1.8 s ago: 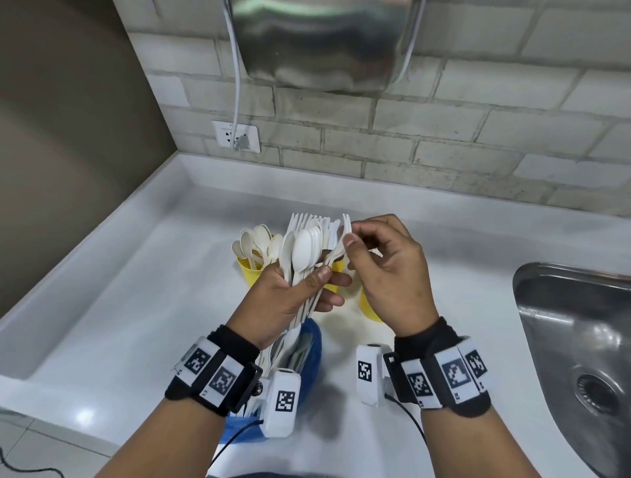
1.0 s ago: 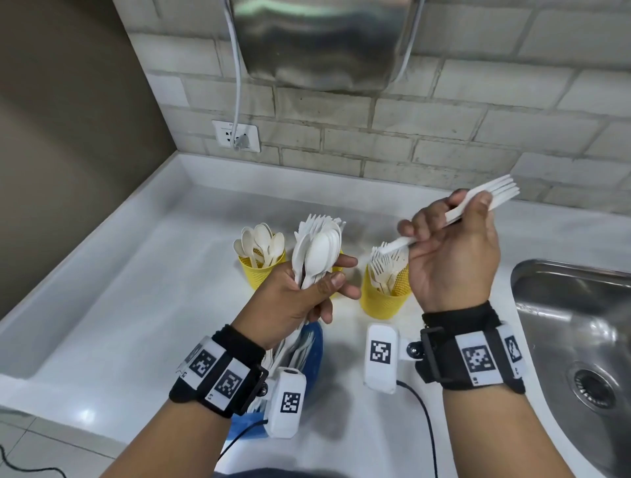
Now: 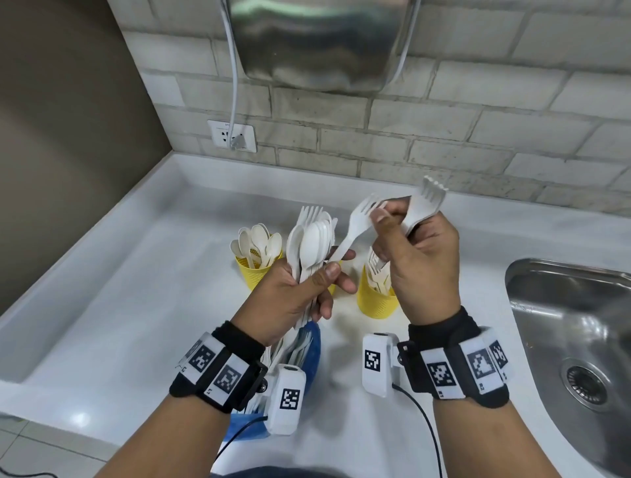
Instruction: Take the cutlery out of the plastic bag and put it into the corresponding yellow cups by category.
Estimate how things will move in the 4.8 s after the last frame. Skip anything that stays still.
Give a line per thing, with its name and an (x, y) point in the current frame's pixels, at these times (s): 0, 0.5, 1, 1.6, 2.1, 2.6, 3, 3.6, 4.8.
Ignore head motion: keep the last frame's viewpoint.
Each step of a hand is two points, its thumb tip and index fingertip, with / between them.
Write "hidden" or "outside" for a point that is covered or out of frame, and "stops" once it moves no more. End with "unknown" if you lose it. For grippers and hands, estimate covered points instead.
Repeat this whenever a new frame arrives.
bunch of white plastic cutlery, mostly spoons: (308, 266) (309, 261) (313, 267) (327, 278) (338, 281) (328, 271) (323, 273) (330, 262) (338, 237)
bunch of white plastic forks: (411, 219) (374, 220) (454, 204) (395, 233) (392, 219) (447, 209) (389, 239) (389, 229) (376, 204)
left hand: (335, 261)/(350, 254) (333, 255)/(349, 254) (341, 268)/(355, 273) (354, 290)/(364, 295) (362, 295)/(374, 299) (351, 275)/(363, 282) (346, 265)/(358, 293) (362, 272)/(357, 294) (342, 247)/(340, 240)
right hand: (379, 210)/(381, 216) (356, 218)/(345, 232) (437, 195)/(427, 199) (364, 231)/(359, 235) (377, 221)/(356, 234) (445, 193)/(425, 209) (364, 234)/(357, 244) (348, 234)/(357, 230) (335, 201)/(347, 218)

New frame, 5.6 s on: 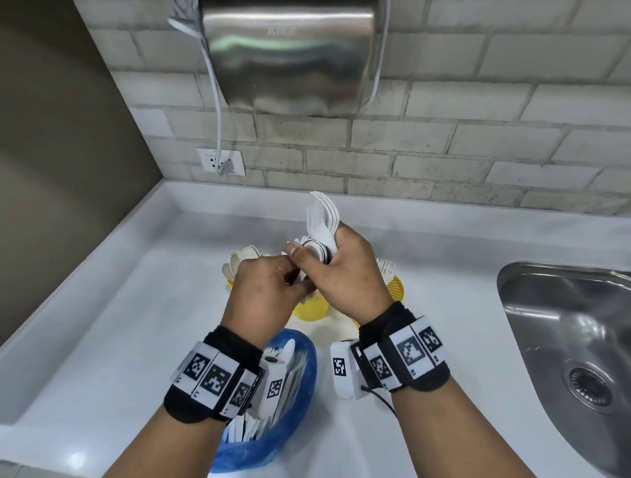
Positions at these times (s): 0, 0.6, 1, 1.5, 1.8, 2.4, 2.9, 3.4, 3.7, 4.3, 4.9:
bunch of white plastic cutlery, mostly spoons: (309, 254) (247, 251) (246, 252) (259, 265) stops
bunch of white plastic forks: (324, 232) (391, 257) (389, 264) (373, 264) (375, 265) (380, 272) (382, 265) (355, 270) (345, 284) (357, 294) (409, 263)
left hand: (311, 274)/(305, 290) (260, 253)/(254, 252) (258, 262)/(245, 235) (259, 271)/(258, 245) (262, 261)/(253, 245) (277, 278)/(234, 234) (276, 262)/(235, 231) (338, 278)/(333, 266) (338, 267)/(337, 273) (361, 270)/(358, 281) (331, 271)/(331, 269)
right hand: (290, 245)/(307, 245) (363, 256)/(362, 266) (366, 259)/(361, 277) (349, 261)/(348, 276) (348, 265)/(348, 276) (377, 257)/(361, 261) (383, 245)/(371, 262) (355, 249)/(335, 265) (352, 254)/(325, 280) (343, 295)/(340, 308) (396, 254)/(398, 276)

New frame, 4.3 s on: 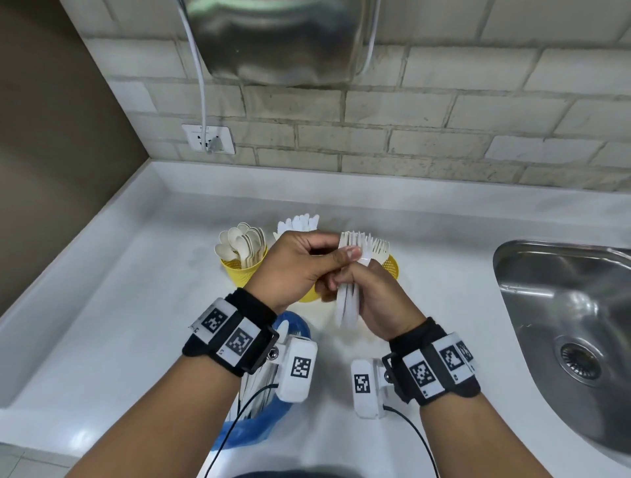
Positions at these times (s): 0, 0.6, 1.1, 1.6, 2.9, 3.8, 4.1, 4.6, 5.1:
bunch of white plastic forks: (350, 274) (404, 242) (371, 259) stops
left hand: (353, 250)/(351, 261) (323, 251)/(324, 249) (311, 278)/(314, 275) (302, 265)/(310, 257) (242, 376)/(224, 386) (256, 376)/(241, 373) (253, 379)/(246, 379) (254, 381)/(255, 372) (248, 370)/(236, 375)
right hand: (334, 275)/(332, 288) (391, 233)/(392, 255) (365, 275)/(388, 243) (357, 288)/(392, 237) (254, 363)/(276, 383) (266, 362)/(279, 374) (258, 367)/(270, 386) (264, 360)/(274, 373) (266, 362)/(275, 371)

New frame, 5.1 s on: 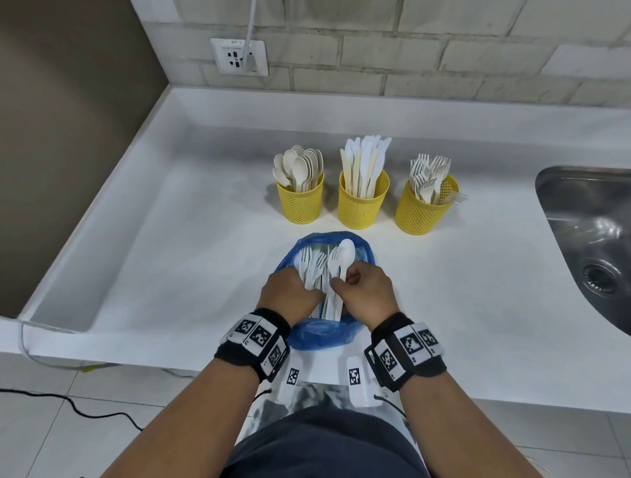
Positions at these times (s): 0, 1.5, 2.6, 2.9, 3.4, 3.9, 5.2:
bunch of mixed white plastic cutlery: (325, 278) (316, 275) (319, 268) (326, 265) (330, 270) (345, 276) (370, 235)
left hand: (320, 287)/(312, 290) (314, 282)/(314, 284) (327, 282)/(327, 264) (322, 289)/(326, 268) (337, 292)/(327, 263) (351, 305)/(355, 278) (380, 266)/(378, 226)
right hand: (335, 280)/(346, 287) (323, 276)/(333, 277) (322, 277)/(334, 277) (329, 278)/(327, 263) (351, 267)/(341, 270) (387, 224)/(361, 231) (362, 220)/(356, 197)

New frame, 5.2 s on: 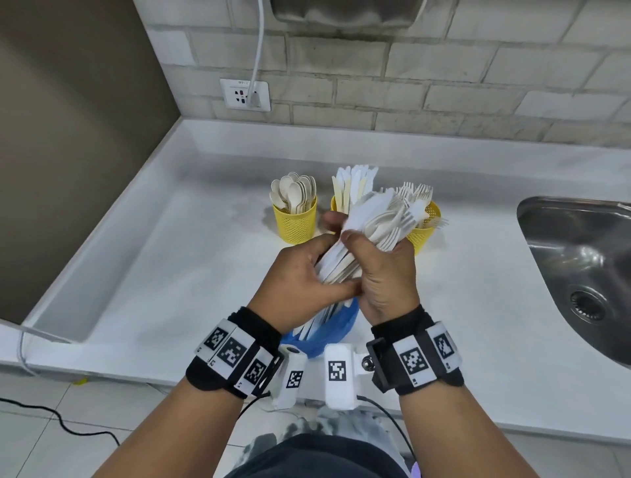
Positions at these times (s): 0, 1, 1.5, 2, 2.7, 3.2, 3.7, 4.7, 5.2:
bunch of mixed white plastic cutlery: (352, 251) (320, 249) (312, 259) (331, 250) (364, 224) (347, 211) (323, 205) (298, 202) (305, 199)
bunch of white plastic forks: hidden hidden hidden hidden hidden hidden hidden (411, 121) (349, 170)
left hand: (361, 280)/(359, 243) (353, 264)/(343, 203) (341, 266)/(343, 238) (367, 259)/(374, 245) (388, 224)/(386, 211) (364, 212)/(372, 203) (337, 207)/(335, 185) (324, 215)/(320, 203) (327, 207)/(325, 182)
right hand: (344, 238)/(340, 217) (297, 240)/(302, 216) unknown

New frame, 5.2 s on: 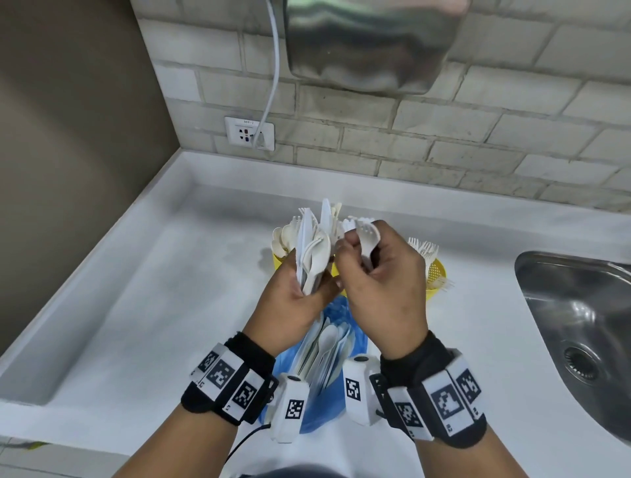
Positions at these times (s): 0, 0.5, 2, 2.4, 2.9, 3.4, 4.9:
bunch of mixed white plastic cutlery: (314, 264) (323, 267) (315, 305) (334, 298) (371, 300) (395, 298) (399, 273)
bunch of white plastic forks: (367, 246) (384, 228) (376, 272) (393, 265) (439, 263) (490, 258) (473, 253)
left hand: (337, 275)/(336, 247) (345, 276)/(339, 241) (333, 323)/(341, 296) (349, 317)/(360, 284) (398, 303)/(390, 269) (425, 319)/(416, 290) (424, 288)/(407, 255)
right hand: (344, 244)/(348, 255) (369, 227)/(361, 234) (345, 275)/(336, 269) (372, 256)/(364, 246) (417, 268)/(406, 257) (466, 259)/(460, 261) (445, 253)/(442, 260)

